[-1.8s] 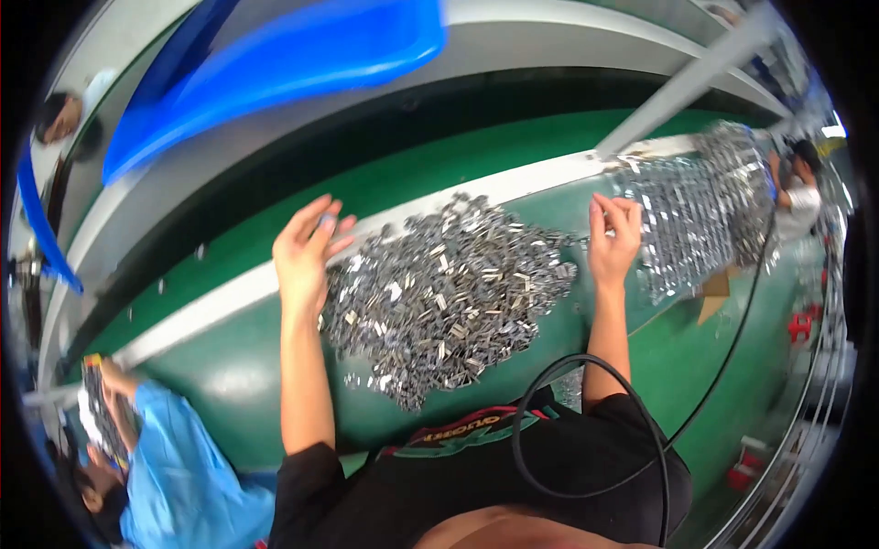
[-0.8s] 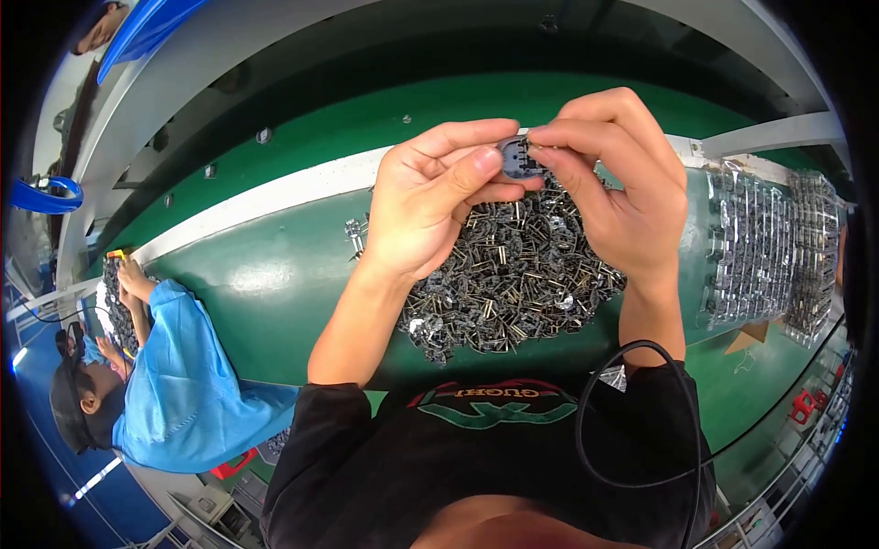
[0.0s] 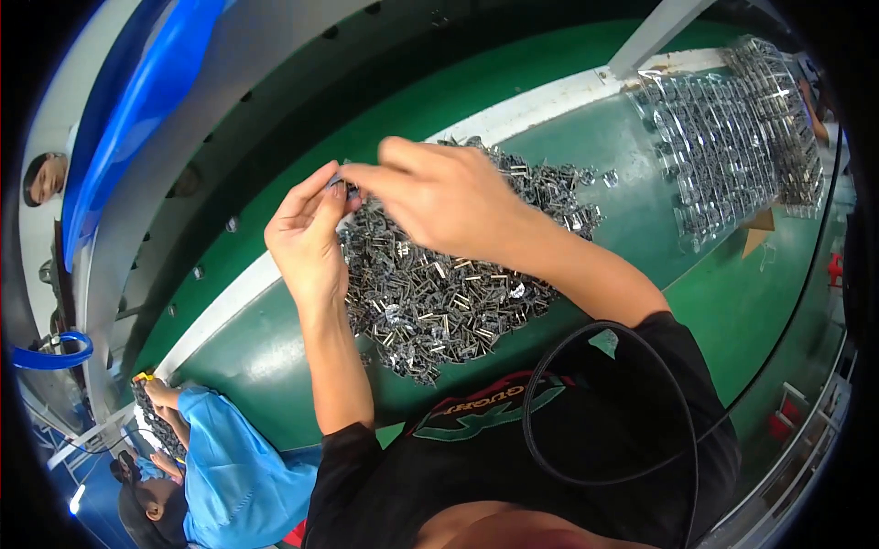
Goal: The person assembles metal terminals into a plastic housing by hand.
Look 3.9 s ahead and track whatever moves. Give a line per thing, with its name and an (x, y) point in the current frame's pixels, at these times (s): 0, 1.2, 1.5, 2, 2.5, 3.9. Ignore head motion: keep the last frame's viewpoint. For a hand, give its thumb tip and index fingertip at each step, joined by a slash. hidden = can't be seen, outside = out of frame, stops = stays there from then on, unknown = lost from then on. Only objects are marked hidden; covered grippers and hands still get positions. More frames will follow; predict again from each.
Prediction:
gray plastic housing: hidden (276, 185) (349, 209) (388, 222) (368, 221) hidden
metal terminal insert: hidden (592, 173) (421, 188) (379, 228) hidden hidden
left hand: (335, 184)/(329, 162) (277, 197)/(262, 178) (361, 230)/(341, 186) (398, 248)/(382, 188) (366, 226)/(361, 185) (261, 196)/(246, 178)
right hand: (390, 195)/(365, 177) (595, 173)/(596, 155) (437, 194)/(426, 175) (391, 217)/(376, 209) (381, 207)/(369, 198) (527, 130)/(522, 118)

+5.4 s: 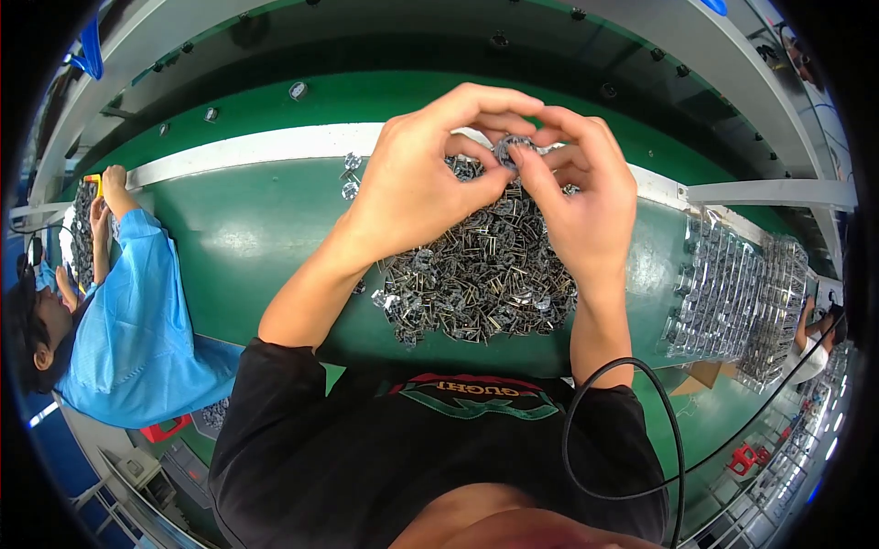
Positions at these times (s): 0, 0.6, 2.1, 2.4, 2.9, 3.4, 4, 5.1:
gray plastic housing: (514, 151) (486, 115) hidden hidden hidden hidden hidden hidden
gray plastic housing: hidden hidden (491, 106) (515, 130) (531, 130) (531, 160) (466, 127) hidden
metal terminal insert: hidden hidden (630, 203) (602, 152) (565, 135) hidden hidden hidden
left hand: (509, 171)/(533, 104) (469, 105)/(474, 87) (477, 104)/(495, 83) (509, 145)/(522, 95) (523, 152)/(531, 101) (526, 182)/(531, 130) (462, 111)/(466, 91) (366, 106)/(361, 87)
right hand: (518, 148)/(528, 129) (545, 162)/(536, 138) (640, 214)/(634, 187) (599, 175)/(604, 144) (574, 145)/(588, 110) (546, 157)/(548, 135) (545, 175)/(538, 144) (644, 222)/(648, 210)

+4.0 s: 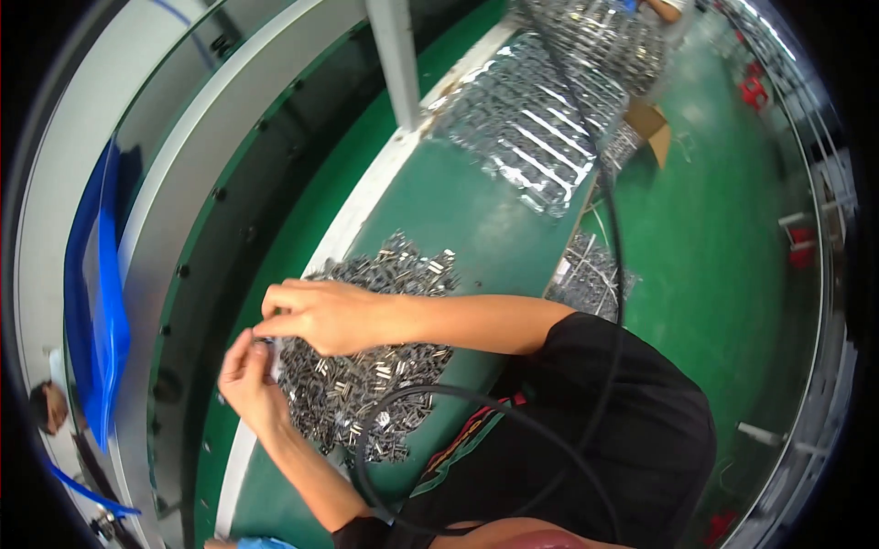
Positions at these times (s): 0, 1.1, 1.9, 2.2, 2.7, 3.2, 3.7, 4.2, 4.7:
gray plastic housing: hidden (238, 375) (258, 362) (260, 357) (267, 366) (251, 342) (202, 338) hidden hidden
metal terminal insert: hidden (394, 218) (257, 363) (252, 355) (264, 368) hidden hidden hidden hidden
gray plastic housing: hidden hidden hidden hidden hidden hidden (235, 381) (235, 373) (246, 340)
left hand: (251, 344)/(241, 330) (245, 373)/(232, 368) (278, 372)/(248, 353) (276, 370)/(243, 343) (288, 372)/(255, 345) (254, 350)/(245, 339) (201, 337)/(198, 342) (238, 371)/(225, 367) (253, 354)/(224, 340)
right hand: (295, 328)/(268, 329) (400, 211)/(385, 207) (261, 359)/(246, 355) (257, 349)/(242, 348) (267, 358)/(251, 361) (322, 293)/(303, 297) (432, 214)/(421, 212) (469, 252)/(451, 241) (464, 240)/(447, 228)

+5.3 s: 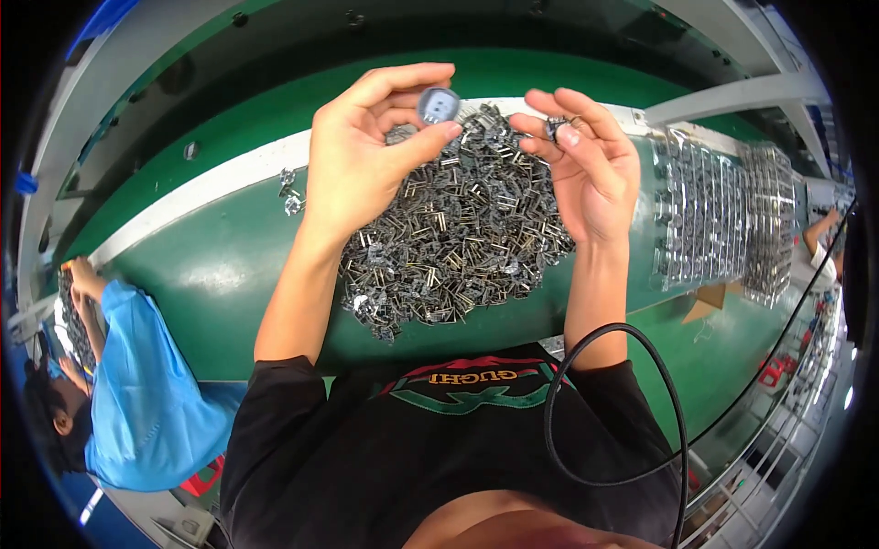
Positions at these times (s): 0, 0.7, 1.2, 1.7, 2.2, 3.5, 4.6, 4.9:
gray plastic housing: (438, 106) (461, 128) (427, 132) (389, 65) hidden hidden hidden hidden
metal terminal insert: (556, 129) (469, 122) hidden hidden hidden hidden hidden hidden
gray plastic housing: hidden hidden hidden hidden hidden (480, 120) (452, 116) (434, 117)
metal terminal insert: hidden hidden hidden hidden (575, 181) (518, 107) (457, 111) hidden
left hand: (453, 128)/(450, 75) (459, 147)/(452, 59) (440, 146)/(422, 73) (384, 62)/(389, 37) (298, 41)/(287, 27) (481, 146)/(488, 89) (455, 140)/(461, 89) (419, 109)/(425, 83)
right hand: (569, 121)/(556, 89) (481, 118)/(480, 100) (456, 132)/(451, 119) (550, 144)/(550, 129) (574, 190)/(569, 176) (530, 109)/(531, 88) (464, 114)/(459, 96) (504, 141)/(485, 119)

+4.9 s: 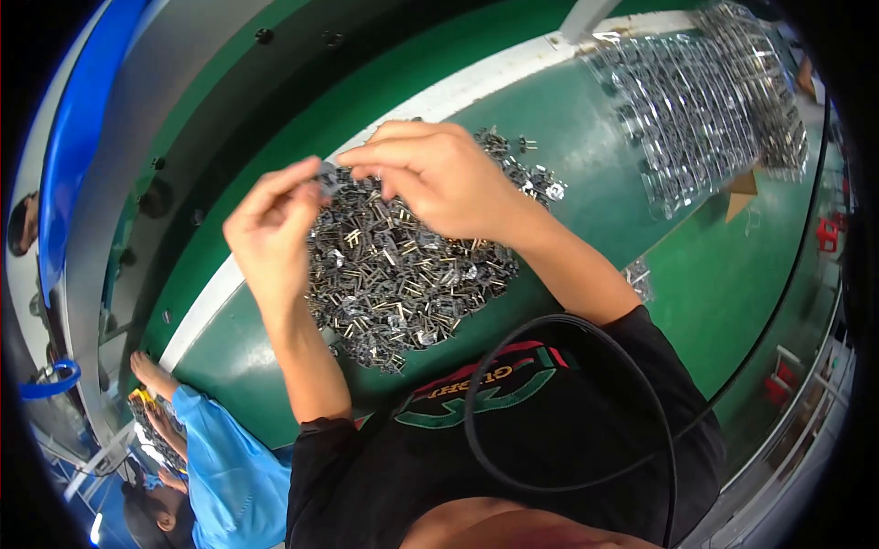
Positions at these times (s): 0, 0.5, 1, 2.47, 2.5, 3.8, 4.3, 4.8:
gray plastic housing: (327, 177) (229, 128) hidden hidden hidden hidden hidden hidden
gray plastic housing: hidden hidden (215, 197) (308, 185) (293, 174) hidden hidden hidden
gray plastic housing: hidden hidden hidden hidden hidden (217, 211) (301, 176) (309, 181)
metal terminal insert: hidden hidden hidden hidden hidden (504, 139) (311, 133) (300, 187)
left hand: (309, 179)/(303, 152) (231, 123)/(225, 131) (227, 189)/(211, 188) (305, 194)/(297, 165) (287, 186)/(280, 162) (232, 211)/(210, 194) (328, 190)/(282, 146) (334, 198)/(281, 147)
right hand: (389, 168)/(361, 158) (534, 143)/(538, 133) (544, 94)/(519, 88) (389, 149)/(360, 131) (412, 136)/(383, 121) (521, 145)/(508, 128) (325, 143)/(303, 115) (318, 166)/(289, 163)

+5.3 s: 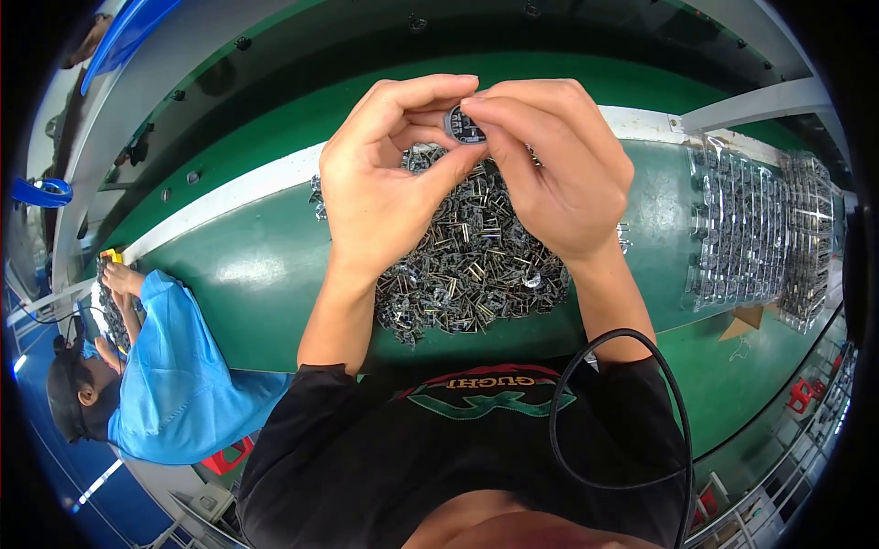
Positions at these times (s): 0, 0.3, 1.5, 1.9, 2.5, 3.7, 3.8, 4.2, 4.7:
gray plastic housing: hidden hidden hidden (272, 94) (464, 113) (438, 120) (440, 119) (400, 96) hidden
metal terminal insert: hidden hidden (640, 223) (583, 141) (470, 105) (439, 122) (441, 118) hidden hidden
left hand: (478, 148)/(462, 76) (462, 147)/(447, 78) (236, 136)/(222, 131) (289, 88)/(278, 66) (453, 142)/(466, 77) (441, 145)/(453, 83) (437, 132)/(448, 79) (389, 97)/(393, 69) (326, 32)/(322, 37)
right hand: (488, 127)/(481, 103) (482, 137)/(472, 117) (652, 214)/(652, 215) (592, 141)/(591, 112) (492, 99)/(490, 78) (452, 125)/(464, 83) (449, 123)/(457, 84) (535, 152)/(522, 127) (609, 252)/(616, 229)

